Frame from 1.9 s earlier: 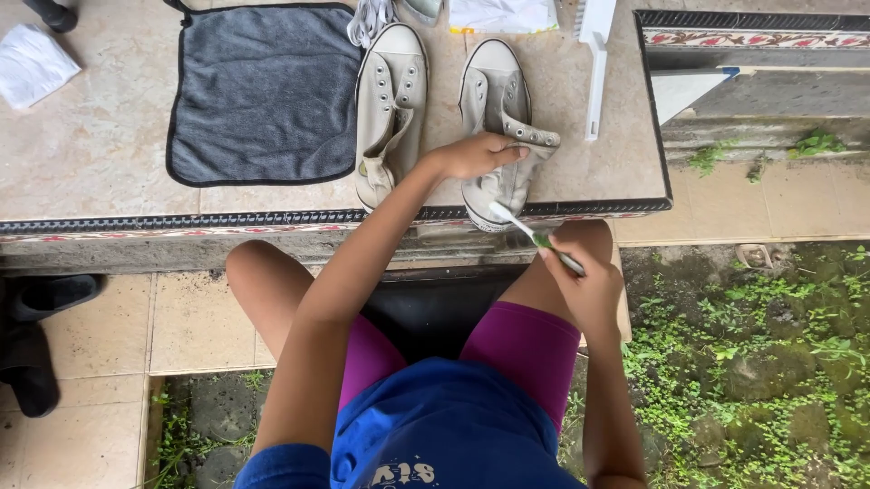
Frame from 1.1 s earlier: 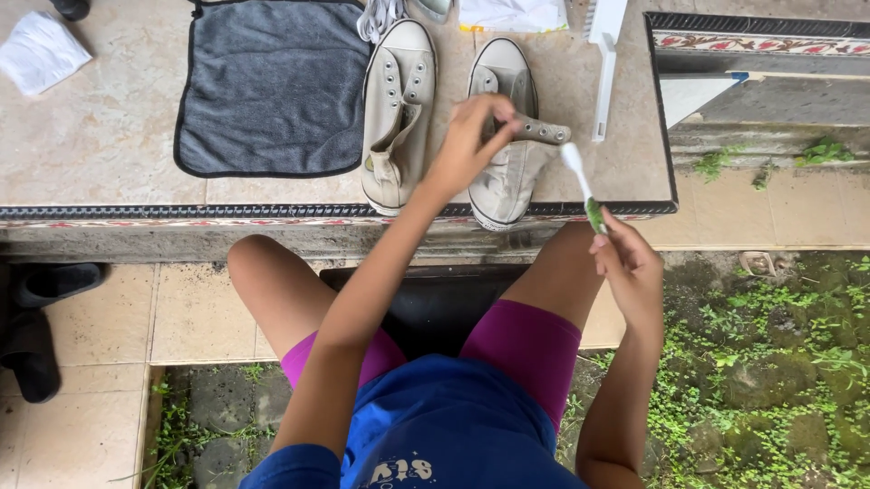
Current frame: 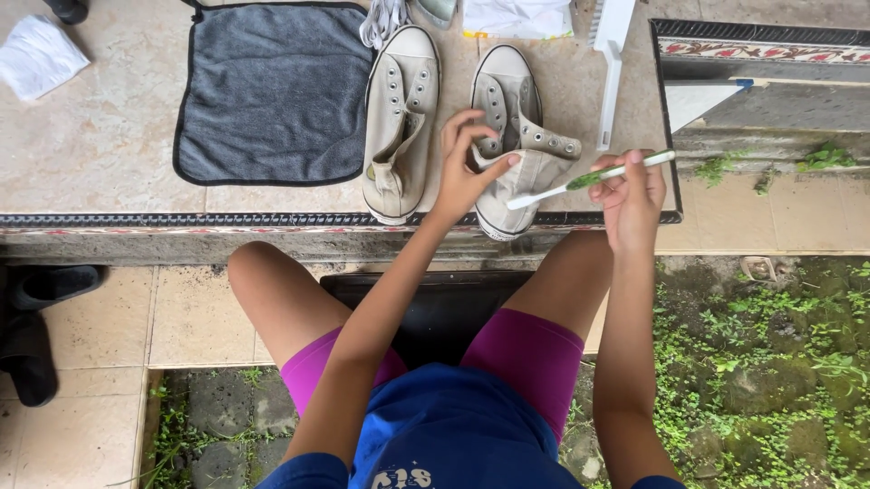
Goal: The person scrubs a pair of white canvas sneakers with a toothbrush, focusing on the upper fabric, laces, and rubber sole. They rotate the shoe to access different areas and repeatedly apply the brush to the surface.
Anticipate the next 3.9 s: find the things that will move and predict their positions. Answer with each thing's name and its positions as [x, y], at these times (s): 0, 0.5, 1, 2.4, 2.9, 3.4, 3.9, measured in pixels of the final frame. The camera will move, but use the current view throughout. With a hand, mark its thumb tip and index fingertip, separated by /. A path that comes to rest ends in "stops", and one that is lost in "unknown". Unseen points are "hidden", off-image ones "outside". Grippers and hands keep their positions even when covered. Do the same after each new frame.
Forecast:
green and white toothbrush: [587, 181] [584, 161] [571, 158] [577, 170] [586, 166] [586, 162] [567, 175]
left hand: [517, 157]/[496, 135] [532, 231]/[492, 168] [531, 227]/[495, 161] stops
right hand: [637, 154]/[623, 162] [631, 126]/[618, 133] [608, 112]/[597, 126] [620, 133]/[609, 145] [627, 126]/[617, 137] [631, 122]/[619, 131] [599, 131]/[591, 145]

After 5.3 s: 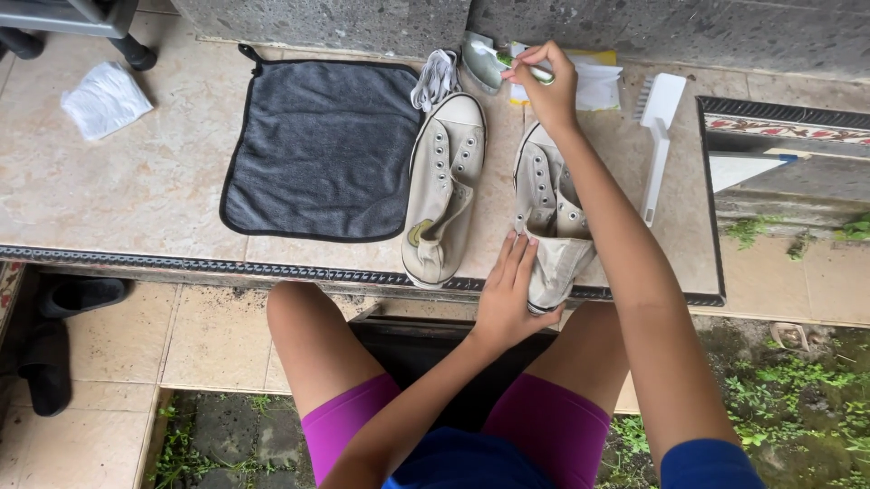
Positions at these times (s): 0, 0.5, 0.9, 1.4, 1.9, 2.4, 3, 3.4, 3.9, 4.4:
green and white toothbrush: [508, 61] [497, 77] [494, 78] [511, 67] [521, 64] [519, 71] [520, 51] [512, 65] [510, 61] [508, 69]
right hand: [518, 62]/[527, 71] [505, 89]/[515, 95] [500, 92]/[512, 95] [521, 78]/[535, 91] [530, 75]/[544, 91] [525, 79]/[542, 94] [526, 66]/[538, 81] [519, 72]/[533, 85] [514, 74]/[525, 84] [510, 73]/[518, 79]

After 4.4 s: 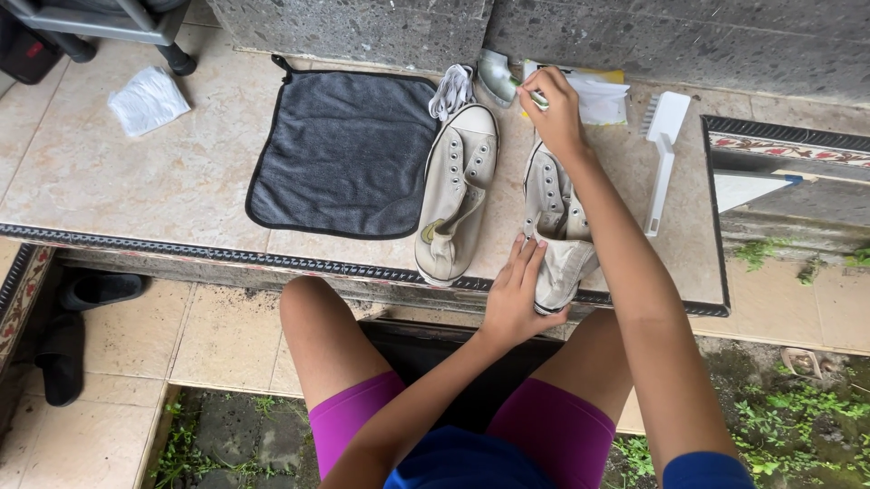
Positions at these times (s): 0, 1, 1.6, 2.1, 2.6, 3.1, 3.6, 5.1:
green and white toothbrush: [518, 84] [517, 88] [520, 77] [575, 91] [654, 254] [680, 303] [662, 309] [598, 356]
white canvas high-top sneaker: [557, 223] [553, 226] [555, 228] [563, 226] [561, 228] [564, 242] [572, 254] [564, 234]
left hand: [572, 303]/[542, 246] [571, 302]/[543, 246] [569, 304]/[544, 247] [582, 320]/[544, 246] [569, 314]/[540, 246] [567, 267]/[562, 229] [606, 274]/[605, 273] [619, 269]/[611, 267]
right hand: [520, 88]/[526, 94] [517, 90]/[523, 93] [516, 96]/[515, 89] [591, 101]/[589, 106] [698, 268]/[702, 250] [722, 320]/[726, 306] [696, 331]/[696, 331] [609, 375]/[618, 370]

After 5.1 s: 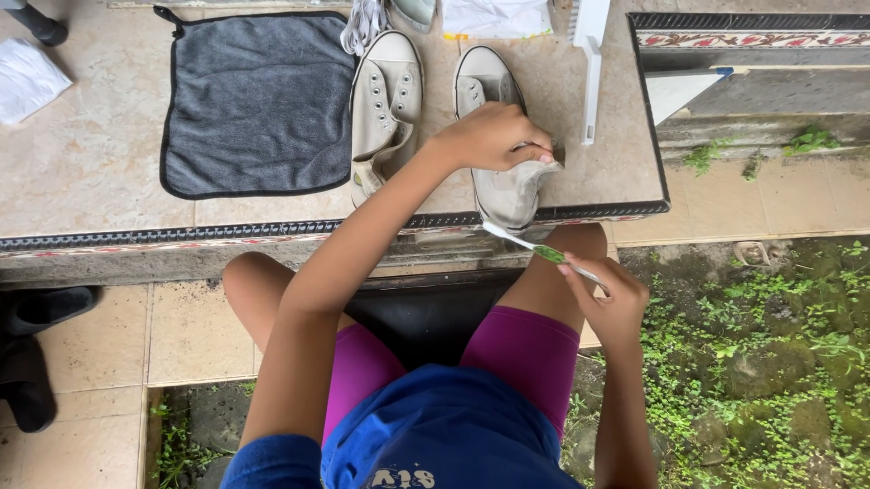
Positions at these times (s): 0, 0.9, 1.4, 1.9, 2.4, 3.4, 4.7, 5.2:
green and white toothbrush: [546, 253] [546, 242] [551, 234] [574, 239] [580, 204] [565, 83] [613, 161] [556, 209]
left hand: [553, 162]/[546, 163] [547, 162]/[539, 167] [547, 160]/[540, 167] [551, 170]/[531, 163] [467, 192]/[472, 194] [521, 234]/[455, 157] [496, 225]/[480, 165] [472, 201]/[462, 152]
right hand: [559, 269]/[565, 261] [565, 256]/[571, 266] [572, 249]/[576, 256] [598, 256]/[599, 248] [594, 227]/[574, 228] [511, 135]/[544, 134] [551, 194]/[585, 201] [559, 232]/[543, 248]

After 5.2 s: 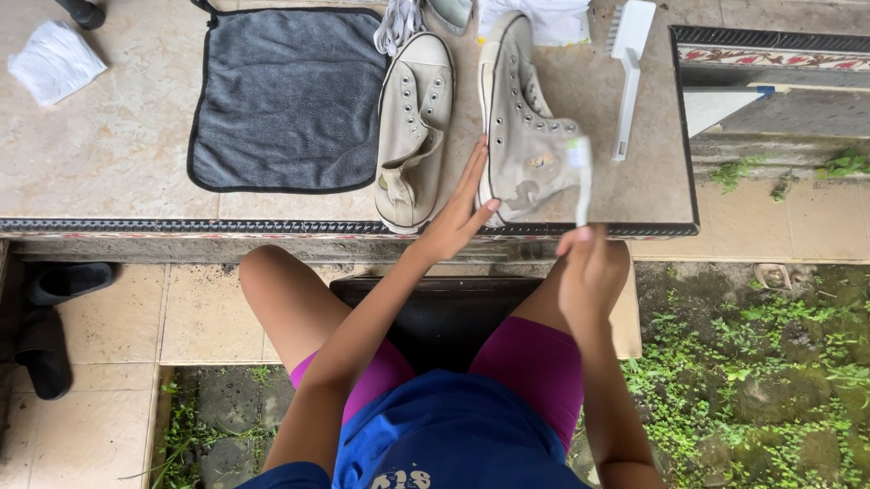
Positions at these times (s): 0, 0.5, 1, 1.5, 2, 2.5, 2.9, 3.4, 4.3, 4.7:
green and white toothbrush: [583, 211] [615, 155] [624, 167] [639, 197] [587, 226] [542, 199] [533, 240] [534, 240] [527, 238] [531, 221]
white canvas high-top sneaker: [521, 133] [525, 134] [535, 138] [543, 140] [542, 143] [547, 139] [545, 138] [547, 137] [543, 129] [549, 136]
left hand: [499, 197]/[491, 146] [507, 202]/[498, 147] [522, 225]/[514, 145] [520, 228]/[518, 156] [504, 195]/[523, 158] [505, 194]/[522, 152] stops
right hand: [584, 234]/[565, 250] [557, 189]/[581, 184] [554, 188]/[585, 196] [564, 208]/[594, 223] [587, 247]/[577, 242] [545, 227]/[550, 192] [535, 274]/[542, 240] [534, 276]/[543, 241] [525, 271]/[534, 241] [530, 252]/[538, 220]

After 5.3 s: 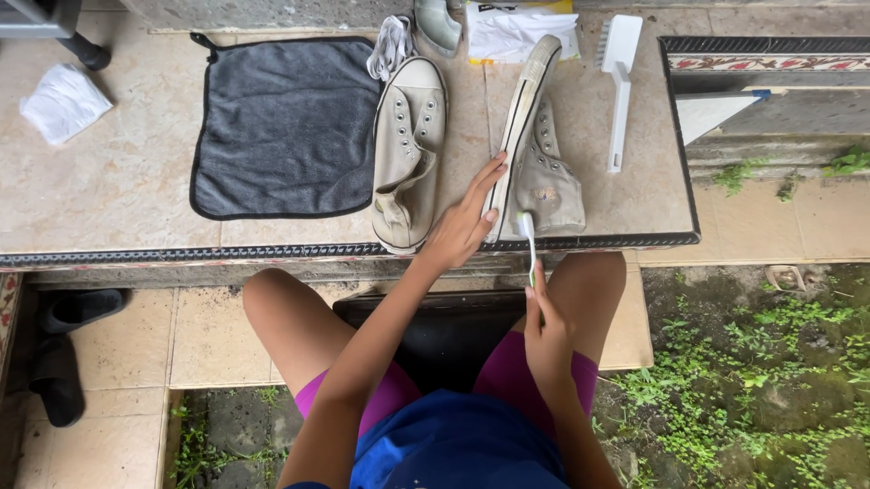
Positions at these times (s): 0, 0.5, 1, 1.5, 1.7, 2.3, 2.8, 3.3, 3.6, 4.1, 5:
green and white toothbrush: [533, 265] [531, 260] [524, 248] [527, 247] [522, 279] [521, 286] [532, 274] [542, 261] [537, 270] [535, 257] [540, 269]
right hand: [531, 297]/[539, 268] [529, 294]/[539, 264] [523, 279]/[529, 245] [524, 277]/[532, 246] [521, 307]/[528, 278] [521, 311]/[527, 282] [532, 298]/[538, 270] [542, 288]/[544, 266] [538, 295]/[540, 273] [538, 276]/[540, 254] [547, 288]/[542, 269]

